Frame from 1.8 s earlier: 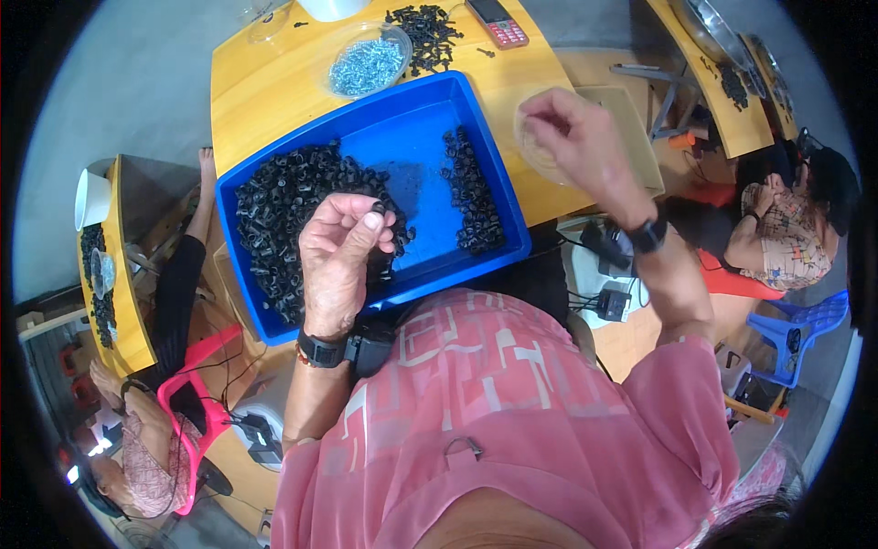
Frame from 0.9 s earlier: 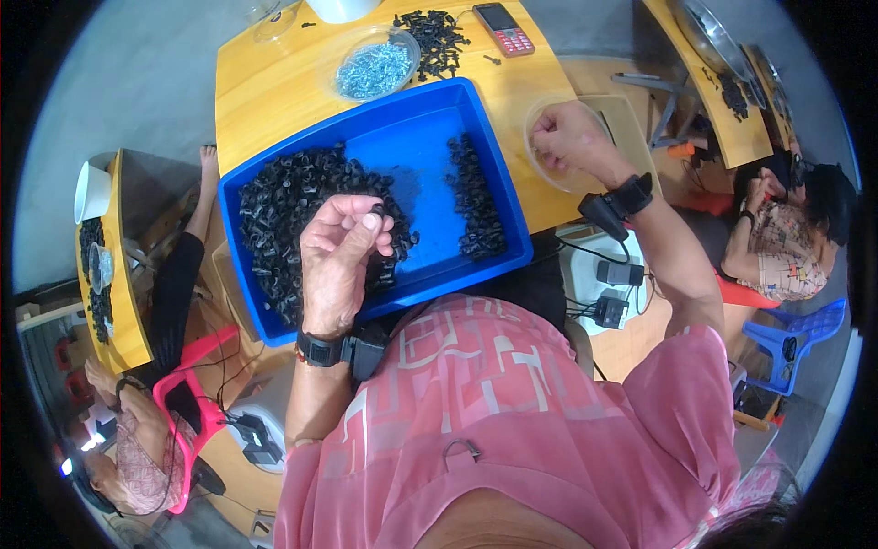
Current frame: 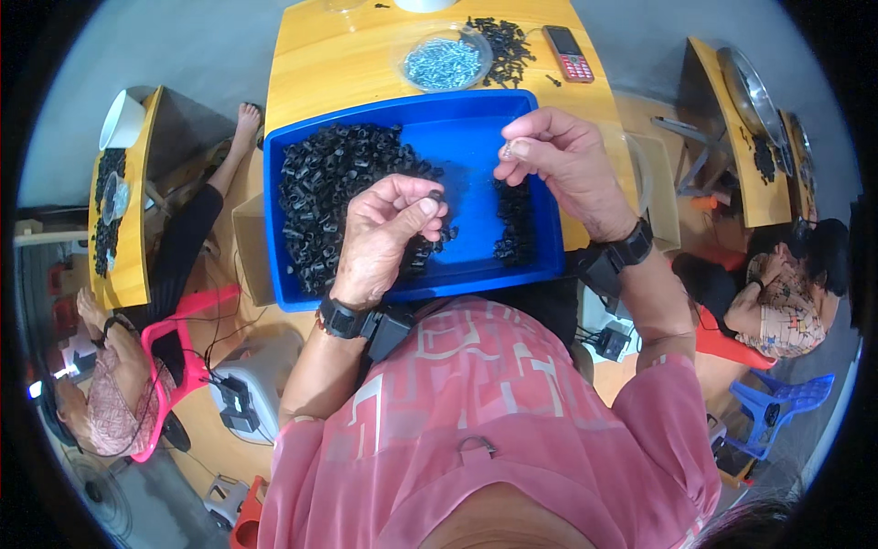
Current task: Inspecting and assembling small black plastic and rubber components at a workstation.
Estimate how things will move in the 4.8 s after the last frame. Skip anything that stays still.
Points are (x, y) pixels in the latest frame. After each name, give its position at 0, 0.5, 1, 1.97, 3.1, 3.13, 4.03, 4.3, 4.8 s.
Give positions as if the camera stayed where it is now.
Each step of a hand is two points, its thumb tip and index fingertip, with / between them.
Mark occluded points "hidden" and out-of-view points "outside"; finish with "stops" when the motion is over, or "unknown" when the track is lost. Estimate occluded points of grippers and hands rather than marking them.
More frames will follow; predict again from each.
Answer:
black plastic socket piece: (435, 196) (435, 193) (434, 190) (433, 189) (427, 184) (427, 184) (429, 191) (428, 186) (415, 181)
small metal spring: (508, 148) (454, 159) (451, 171) (439, 180) (432, 180) (432, 180) hidden hidden hidden
left hand: (433, 200)/(436, 188) (431, 198)/(436, 185) (429, 195)/(433, 182) (429, 193)/(433, 182) (419, 189)/(425, 178) (419, 189)/(425, 178) (428, 195)/(429, 187) (420, 192)/(424, 181) (408, 186)/(418, 173)
right hand: (517, 145)/(509, 135) (466, 156)/(459, 150) (461, 168)/(457, 161) (444, 181)/(436, 167) (444, 177)/(436, 172) (444, 177)/(434, 172) (447, 189)/(418, 171) (447, 184)/(429, 154) (585, 177)/(587, 157)

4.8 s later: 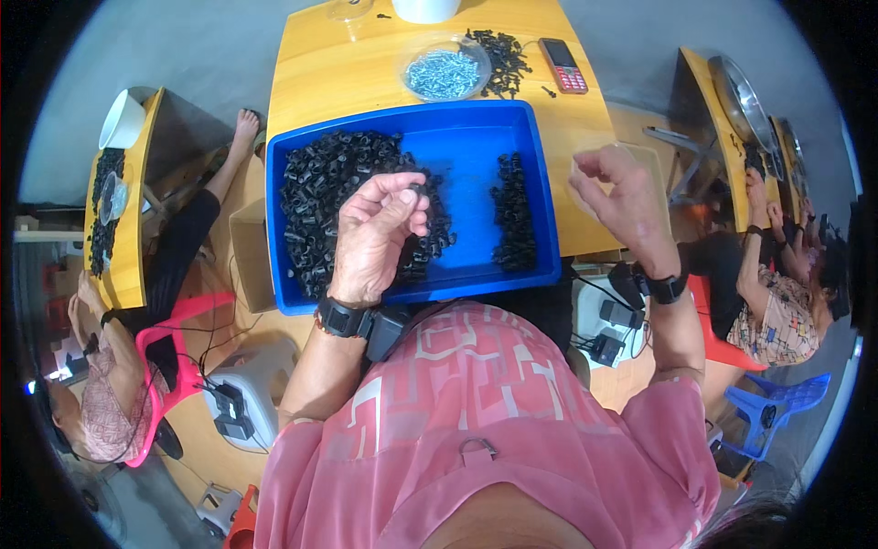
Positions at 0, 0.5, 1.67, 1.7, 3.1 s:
right hand: (578, 184)/(581, 165) (568, 193)/(561, 166) (447, 88)/(432, 67) (447, 87)/(431, 67) (450, 54)/(445, 48)

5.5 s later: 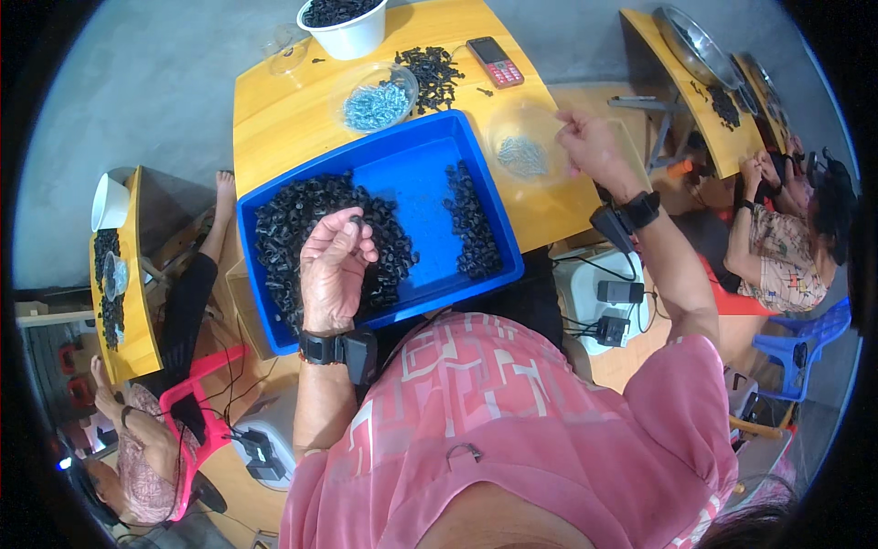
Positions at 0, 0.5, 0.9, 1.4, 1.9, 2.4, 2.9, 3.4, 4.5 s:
black plastic socket piece: hidden (358, 221) (346, 215) (317, 215) (341, 221) (353, 220) stops
right hand: (565, 137)/(558, 123) (564, 142)/(559, 126) (553, 122)/(555, 99) (402, 199)/(395, 189) (401, 199)/(391, 194) (360, 204)/(349, 197) (361, 213)/(354, 205) (363, 212)/(357, 206) (365, 222)/(353, 207)

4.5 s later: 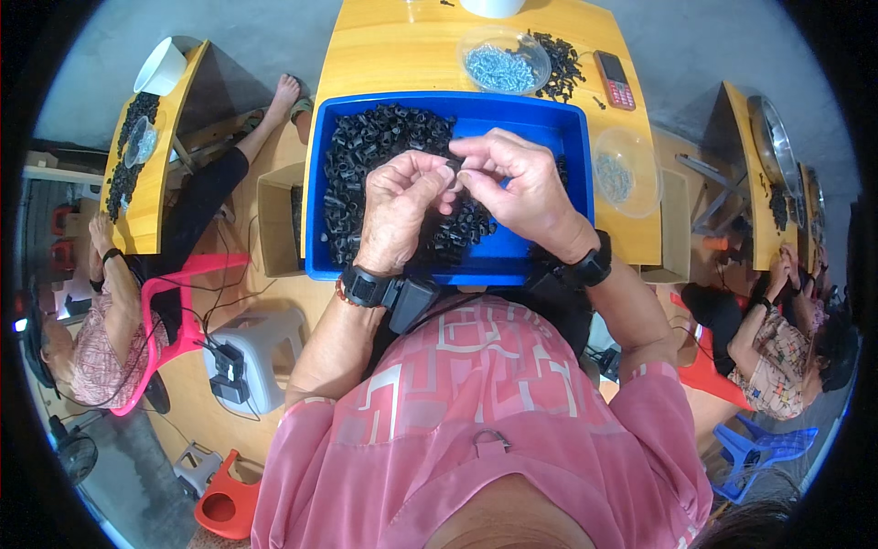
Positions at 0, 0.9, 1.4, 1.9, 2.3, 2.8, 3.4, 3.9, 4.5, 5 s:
black plastic socket piece: (453, 166) (458, 171) (459, 175) (462, 174) (345, 156) hidden hidden hidden hidden hidden
black plastic socket piece: hidden hidden hidden hidden hidden (466, 154) (482, 204) (481, 182) stops
left hand: (445, 170)/(449, 171) (455, 175)/(460, 178) (457, 183)/(457, 187) (461, 183)/(459, 186) (347, 164)/(341, 156) (247, 213)/(231, 213) (475, 207)/(470, 193) (478, 170)/(488, 175) (477, 174)/(480, 168) (486, 180)/(486, 172)
right hand: (469, 174)/(462, 154) (457, 194)/(463, 162) (459, 198)/(472, 179) (457, 193)/(461, 167) (482, 140)/(473, 125) (473, 161)/(475, 149) (494, 213)/(489, 199) (634, 170)/(632, 166) (612, 182)/(610, 176) (621, 170)/(619, 168)

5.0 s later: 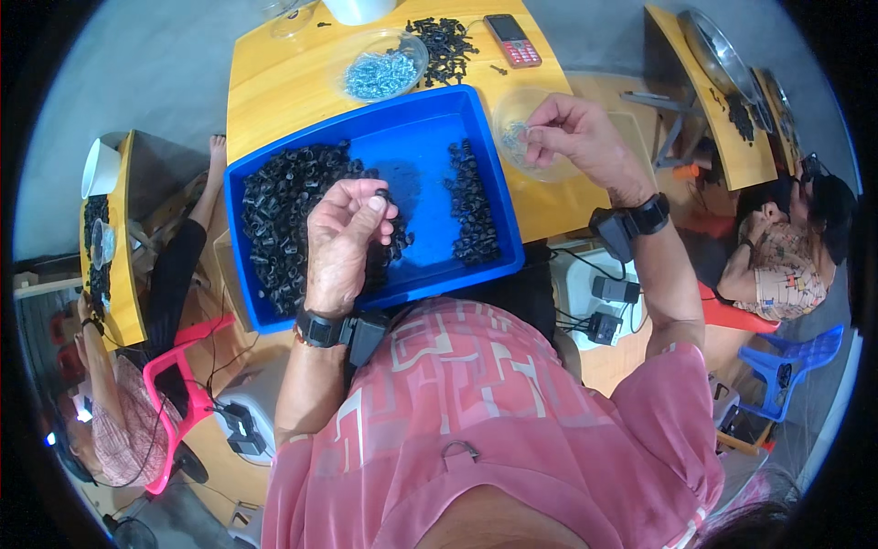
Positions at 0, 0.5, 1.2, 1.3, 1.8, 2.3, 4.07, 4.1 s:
small metal spring: (524, 133) (495, 121) (458, 137) (449, 140) (427, 146) (401, 177) (392, 189) (393, 188)
right hand: (531, 135)/(530, 133) (507, 124)/(490, 108) (471, 135)/(453, 125) (463, 136)/(447, 127) (438, 145)/(423, 137) (411, 176)/(400, 156) (405, 189)/(388, 168) (406, 190)/(389, 168)

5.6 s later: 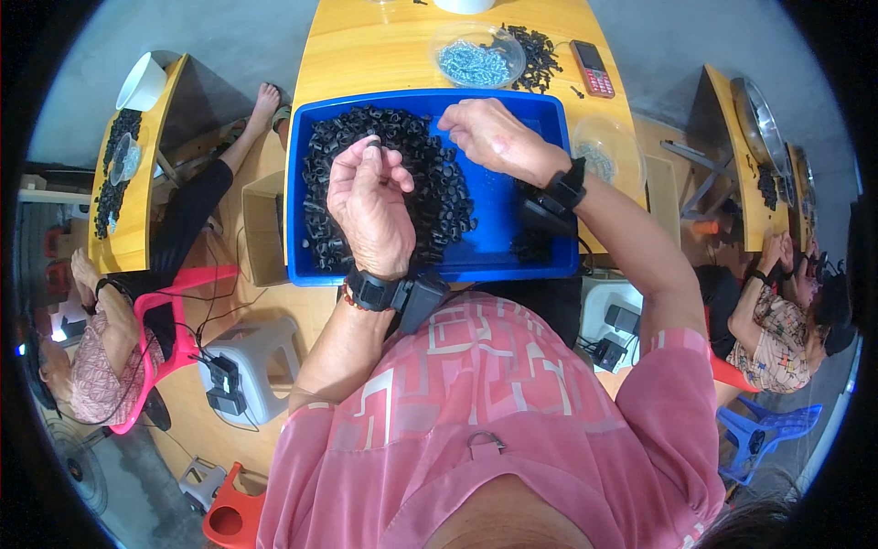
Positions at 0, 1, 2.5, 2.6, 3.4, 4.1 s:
black plastic socket piece: (375, 144) hidden (451, 157) (450, 157) (455, 161) (456, 162)
right hand: (456, 135)/(447, 125) (453, 159)/(451, 150) (473, 151)/(461, 134) (472, 150)/(459, 133) (468, 155)/(459, 141) (468, 161)/(458, 149)

